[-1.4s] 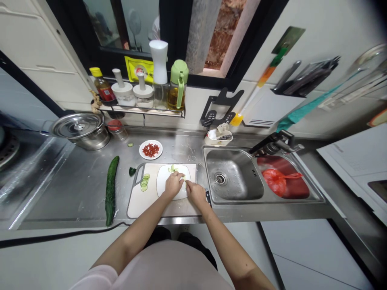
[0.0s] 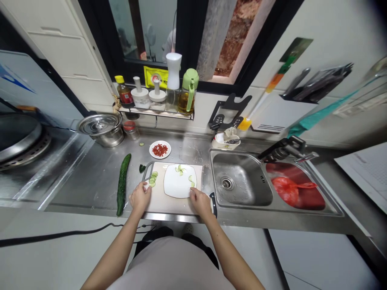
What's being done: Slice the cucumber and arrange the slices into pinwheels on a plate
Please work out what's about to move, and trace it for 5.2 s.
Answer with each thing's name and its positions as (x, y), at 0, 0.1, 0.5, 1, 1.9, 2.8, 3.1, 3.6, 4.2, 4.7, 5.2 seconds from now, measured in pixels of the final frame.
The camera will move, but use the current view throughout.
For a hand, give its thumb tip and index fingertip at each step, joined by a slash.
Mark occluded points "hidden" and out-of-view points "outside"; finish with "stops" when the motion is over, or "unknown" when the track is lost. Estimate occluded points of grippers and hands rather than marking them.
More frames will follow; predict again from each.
thin cucumber slice: (148, 186) (147, 186) (148, 185) (150, 182) (177, 169) (178, 168) (178, 168) (179, 169) (179, 174) (180, 174) (190, 178)
left hand: (149, 187)/(146, 184) (149, 187)/(146, 184) (151, 185)/(147, 183) (153, 181)/(153, 181) (176, 169)/(174, 167) (176, 168)/(176, 169) (176, 169)/(176, 170) (176, 171)/(177, 171) (179, 175)/(177, 170) (183, 177)/(179, 169) (188, 180)/(187, 179)
right hand: (192, 192)/(190, 188) (191, 191)/(189, 187) (187, 191)/(185, 188) (186, 190)/(184, 187) (178, 165)/(178, 168) (179, 167)/(180, 170) (179, 168)/(181, 172) (180, 170)/(180, 172) (180, 176)/(182, 178) (182, 175)/(187, 178) (193, 178)/(193, 178)

